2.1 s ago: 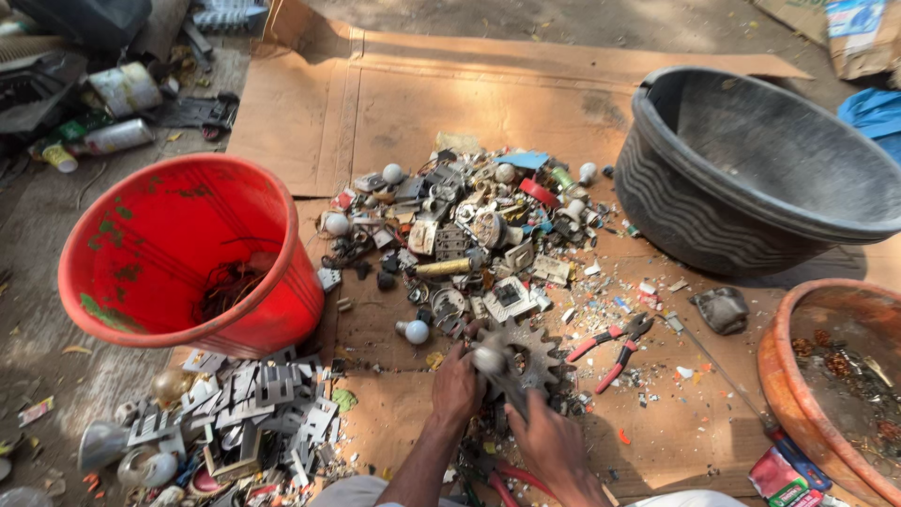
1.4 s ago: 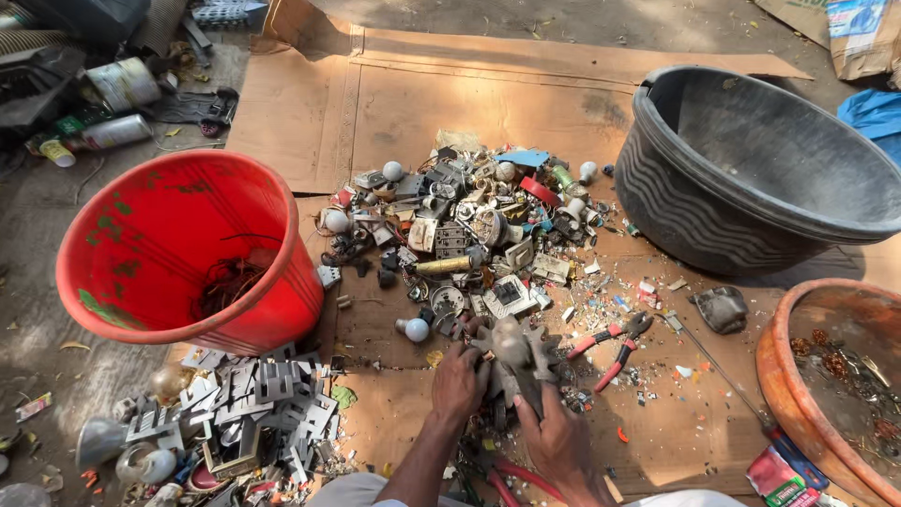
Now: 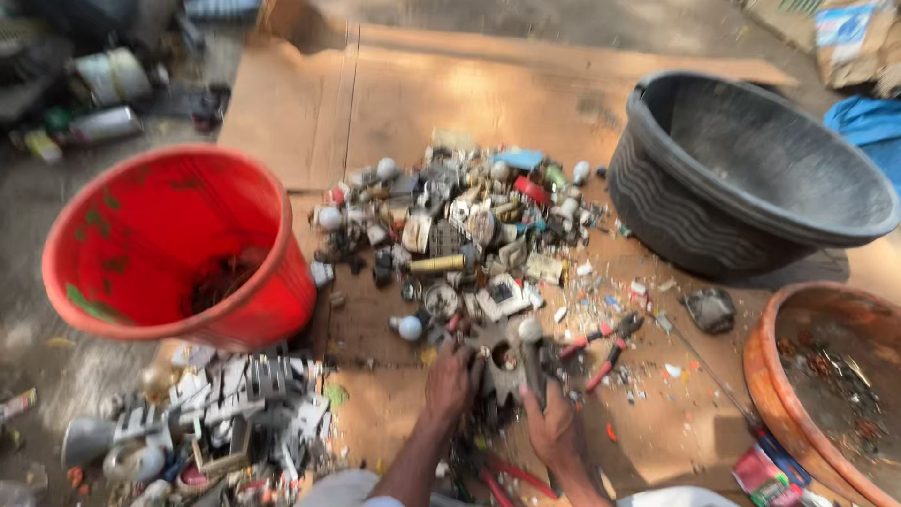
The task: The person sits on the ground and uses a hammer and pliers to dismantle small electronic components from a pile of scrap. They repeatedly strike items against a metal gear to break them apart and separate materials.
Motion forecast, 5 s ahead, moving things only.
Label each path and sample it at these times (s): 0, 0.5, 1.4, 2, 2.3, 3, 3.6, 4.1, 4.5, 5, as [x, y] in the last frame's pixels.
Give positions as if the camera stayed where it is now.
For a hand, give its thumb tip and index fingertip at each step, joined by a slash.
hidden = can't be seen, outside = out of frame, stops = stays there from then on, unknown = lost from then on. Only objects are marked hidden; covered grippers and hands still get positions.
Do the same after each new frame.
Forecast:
metal hammer: [532, 355] [530, 369] [541, 373] stops
small copper-wound coil: hidden [468, 339] [485, 373] [500, 391] [503, 379] [491, 383] [488, 379] [485, 377] [458, 355] [484, 383]
strand of copper wire: hidden hidden hidden hidden hidden hidden hidden [504, 380] [572, 365] [498, 439]
left hand: [480, 362]/[474, 352] [465, 345]/[464, 331] [484, 379]/[480, 359] [501, 400]/[501, 383] [500, 388]/[498, 378] [485, 388]/[485, 375] [442, 350]/[440, 338] [489, 387]/[490, 374] [457, 362]/[456, 349] [494, 396]/[495, 381]
right hand: [525, 389]/[535, 385] [524, 392]/[517, 410] [507, 406]/[499, 399] [513, 390]/[510, 390] [537, 380]/[529, 381] [492, 405]/[488, 377] [528, 385]/[527, 376] [515, 385]/[504, 385] [737, 355]/[732, 354] [499, 392]/[494, 396]

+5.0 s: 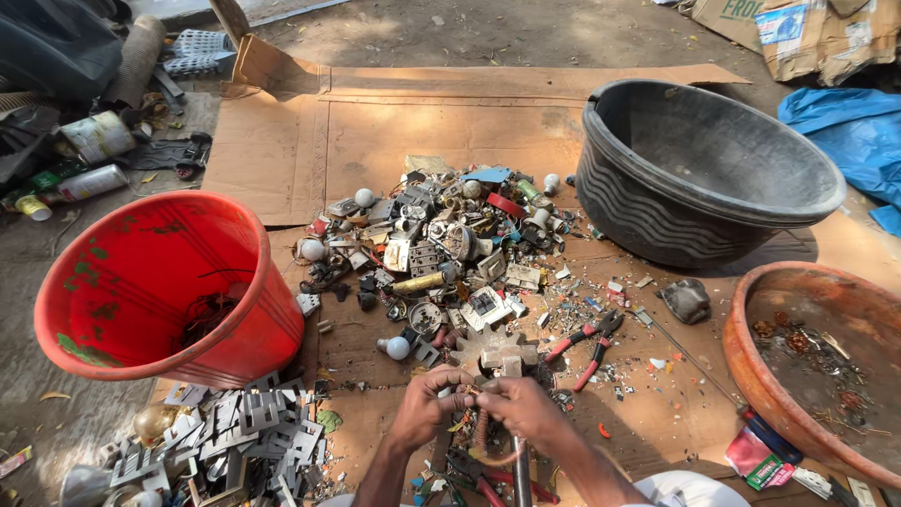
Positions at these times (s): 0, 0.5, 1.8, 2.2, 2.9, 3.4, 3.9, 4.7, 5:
small copper-wound coil: [465, 390] [452, 363] [448, 363] [473, 387] hidden hidden hidden hidden hidden
strand of copper wire: [483, 444] [619, 345] [820, 394] [756, 380] [641, 353] [546, 403] hidden hidden hidden
left hand: [475, 402]/[474, 387] [454, 373]/[452, 362] [449, 369]/[446, 354] [474, 395]/[475, 380] [364, 399]/[357, 369] [541, 437]/[521, 388] [446, 392]/[460, 379] [448, 394]/[468, 381] [485, 397]/[486, 378]
right hand: [480, 398]/[477, 403] [684, 341]/[654, 342] [853, 370]/[836, 361] [488, 410]/[486, 385] [706, 323]/[705, 339] [541, 372]/[534, 384] [463, 415]/[463, 402] [466, 410]/[452, 395] [507, 404]/[511, 393]

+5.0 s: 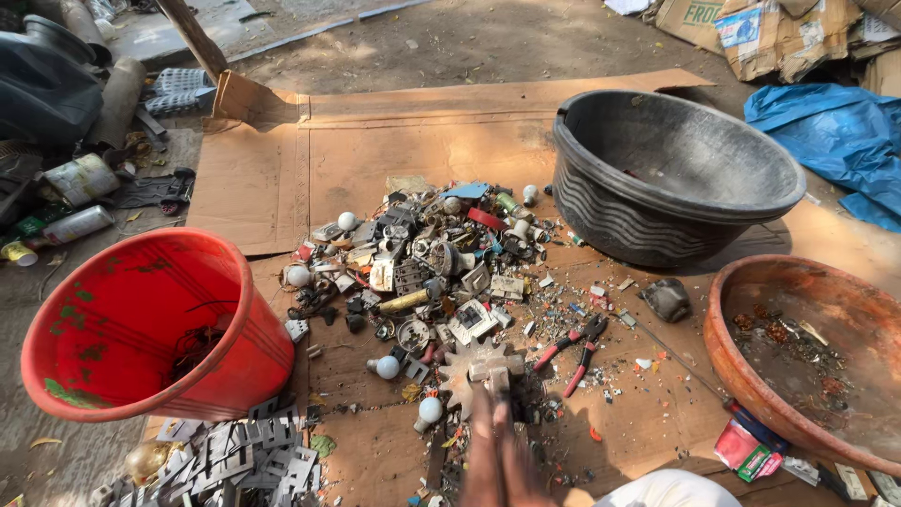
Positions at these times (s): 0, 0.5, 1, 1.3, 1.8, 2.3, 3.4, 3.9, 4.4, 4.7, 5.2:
metal hammer: [498, 377] [498, 377] [498, 377] [498, 377] [498, 377] [498, 377] [498, 377] [502, 398] [486, 375] [472, 383] [512, 383]
white square socket plate: [473, 321] [473, 321] [467, 315] [462, 308] [541, 328] hidden hidden hidden hidden hidden hidden
small electrical part with metal terminals: hidden hidden hidden hidden hidden hidden [480, 386] [455, 390] [453, 383] [450, 386] [434, 378]
left hand: [469, 408]/[471, 388] [400, 387]/[400, 368] [398, 375]/[397, 366] [399, 370]/[401, 363] [405, 376]/[416, 374] [417, 379]/[425, 376] [465, 402]/[464, 372] [450, 394]/[449, 383] [453, 392]/[446, 379] [452, 392]/[446, 378] [428, 381]/[429, 369]
right hand: [496, 413]/[500, 401] [602, 368]/[593, 365] [507, 317]/[491, 306] [486, 309]/[483, 302] [568, 330]/[570, 318] outside [488, 396]/[478, 371] [495, 436]/[513, 425] [491, 419]/[501, 394] [486, 424]/[498, 390] [506, 418]/[507, 418]

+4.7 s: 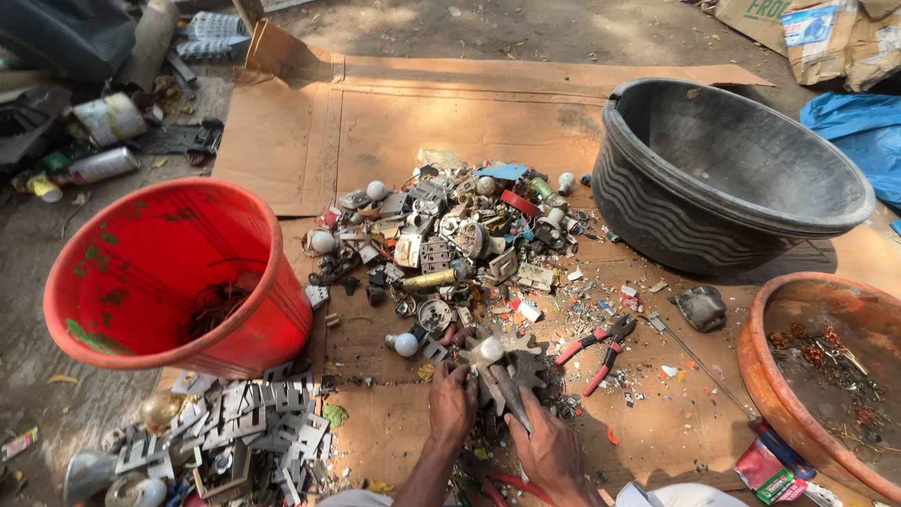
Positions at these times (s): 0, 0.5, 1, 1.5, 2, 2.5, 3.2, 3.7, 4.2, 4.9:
metal hammer: [498, 372] [538, 376] [502, 372] [523, 387] stops
small electrical part with metal terminals: [470, 370] [455, 360] [436, 354] [465, 368] [497, 383] [510, 398] [499, 386] stops
left hand: [472, 377]/[467, 362] [449, 362]/[450, 351] [433, 352]/[432, 349] [481, 368]/[482, 357] [494, 380]/[500, 381] [507, 391]/[509, 395] [494, 396]/[495, 381] [501, 390]/[501, 390] stops
right hand: [509, 415]/[523, 381] [529, 411]/[529, 410] [510, 416]/[523, 383] [518, 426]/[518, 422] [534, 401]/[545, 378] [521, 394]/[510, 389] [522, 387]/[510, 385] [512, 395]/[506, 384] [513, 396]/[512, 385] [519, 392]/[513, 385]

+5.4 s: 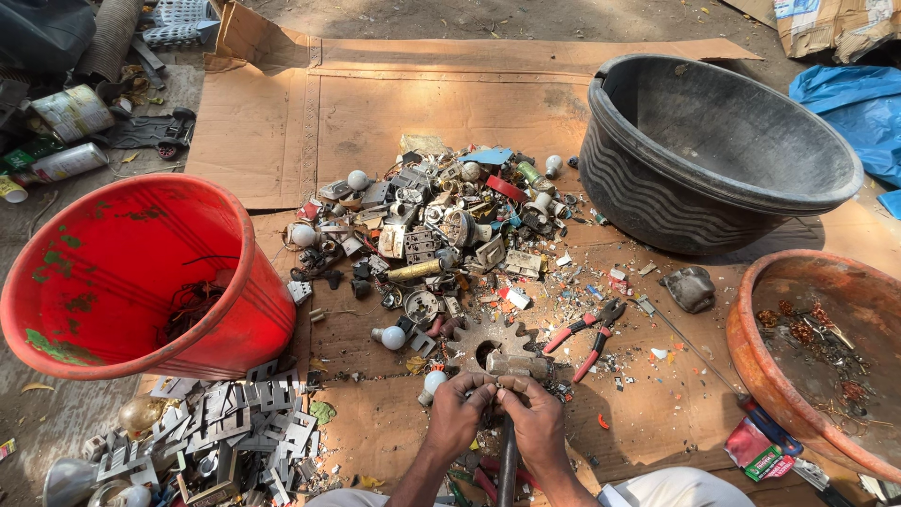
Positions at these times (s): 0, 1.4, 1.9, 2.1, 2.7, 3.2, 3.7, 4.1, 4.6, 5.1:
small electrical part with metal terminals: [496, 390] [495, 388] [485, 395] [420, 389] [428, 403] [444, 384] stops
left hand: [491, 389]/[495, 388] [491, 386]/[492, 387] [478, 383]/[483, 388] [412, 379]/[416, 378] [416, 384]/[422, 377] [434, 383]/[441, 377] stops
right hand: [502, 392]/[497, 380] [501, 392]/[496, 383] [494, 404]/[488, 384] [486, 430]/[478, 419] [467, 460]/[470, 450] [470, 427]/[466, 411] stops

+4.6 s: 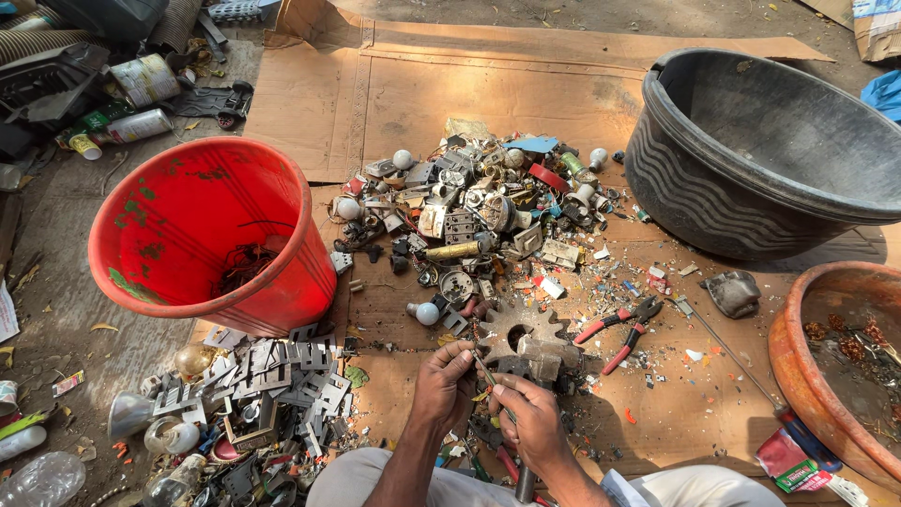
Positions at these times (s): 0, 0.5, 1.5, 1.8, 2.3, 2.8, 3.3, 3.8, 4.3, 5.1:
right hand: [500, 389]/[487, 380] [496, 392]/[489, 377] [493, 390]/[492, 376] [498, 391]/[498, 380] [494, 391]/[495, 393] [498, 386]/[496, 396] [490, 389]/[502, 393] [495, 391]/[492, 381] [497, 394]/[500, 377] [499, 396]/[480, 378]

